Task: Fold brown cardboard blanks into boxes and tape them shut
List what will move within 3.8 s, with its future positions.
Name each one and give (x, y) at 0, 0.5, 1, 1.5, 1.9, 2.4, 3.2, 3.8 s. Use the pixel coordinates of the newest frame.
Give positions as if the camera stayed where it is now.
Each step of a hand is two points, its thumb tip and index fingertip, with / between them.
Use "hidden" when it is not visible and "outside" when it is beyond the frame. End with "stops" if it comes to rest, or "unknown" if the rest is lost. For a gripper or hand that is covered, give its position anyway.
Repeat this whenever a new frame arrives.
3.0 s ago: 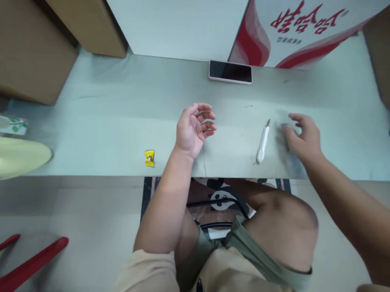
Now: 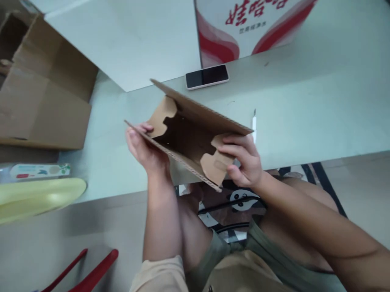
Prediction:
small brown cardboard box: (188, 138) (213, 139) (217, 143) (213, 143) (214, 145) (196, 139) (231, 89) (224, 112)
left hand: (125, 130)/(145, 137) (148, 132)/(157, 144) (165, 133)/(159, 130) (171, 135)/(163, 119) (168, 133)/(169, 124) (137, 136)/(140, 127) unknown
right hand: (227, 169)/(215, 150) (246, 157)/(271, 116) (258, 157)/(243, 148) (244, 159)/(235, 151) (255, 162)/(236, 149) (250, 151)/(241, 118) (265, 142)/(248, 114) (267, 138)/(243, 122)

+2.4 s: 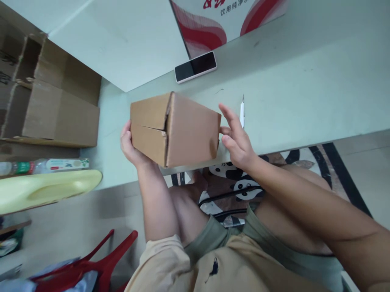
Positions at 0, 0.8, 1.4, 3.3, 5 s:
small brown cardboard box: (174, 130) (184, 80) (197, 101) (195, 134) (199, 134)
white utility knife: (242, 114) (242, 114) (242, 114) (239, 157) hidden
right hand: (221, 137)/(217, 106) (232, 127)/(220, 102) (232, 123)/(217, 110) (229, 164)/(215, 147) unknown

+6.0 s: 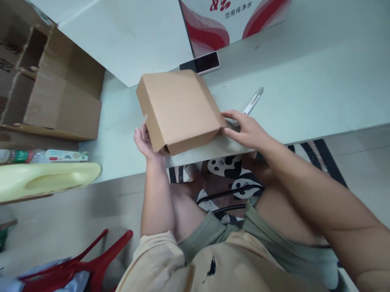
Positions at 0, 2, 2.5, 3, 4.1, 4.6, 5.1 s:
small brown cardboard box: (180, 111) hidden (202, 157) (207, 108) (219, 111) (336, 81) outside
right hand: (222, 130)/(218, 117) (242, 101)/(235, 105) (235, 108)/(232, 110) (267, 80)/(230, 99) (262, 95)/(249, 96) (358, 132)/(375, 142) outside

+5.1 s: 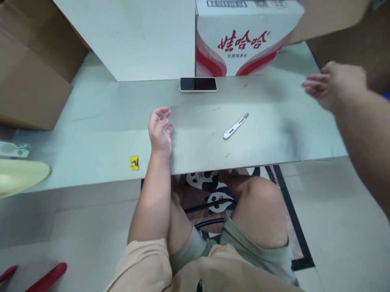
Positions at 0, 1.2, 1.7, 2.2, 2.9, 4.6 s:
small brown cardboard box: (30, 85) (30, 85) (36, 84) (158, 89) (188, 134) (187, 139)
left hand: (168, 118)/(164, 111) (74, 140)/(66, 150) (68, 136)/(74, 137) (70, 129)/(82, 126) (95, 117)/(123, 132) (146, 126)/(148, 117)
right hand: (323, 71)/(316, 71) (74, 119)/(63, 109) (11, 89)/(22, 88) (146, 98)/(144, 75) unknown

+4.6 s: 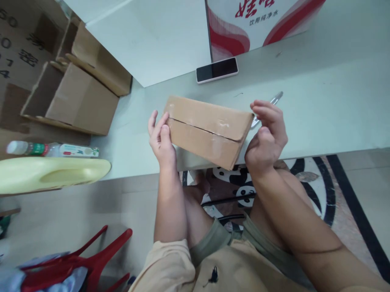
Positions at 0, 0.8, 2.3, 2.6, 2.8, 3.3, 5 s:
small brown cardboard box: (207, 131) (193, 84) (193, 123) (192, 121) stops
white utility knife: (268, 108) (268, 108) (256, 105) (257, 134) (257, 138) (257, 148) hidden
right hand: (261, 128)/(248, 111) (225, 136)/(214, 113) (269, 114)/(260, 106) (260, 137)/(248, 137) (240, 147)/(241, 139) (255, 145)/(248, 152) unknown

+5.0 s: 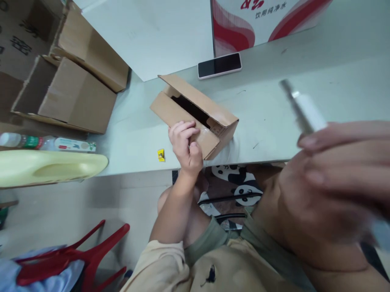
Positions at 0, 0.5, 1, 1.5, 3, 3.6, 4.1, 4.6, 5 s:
small brown cardboard box: (195, 116) (191, 118) (200, 95) (197, 97) (193, 119) (209, 169) (194, 107) (208, 108) outside
left hand: (194, 144)/(200, 134) (183, 141)/(190, 137) (153, 128)/(165, 126) (166, 124)/(165, 129) unknown

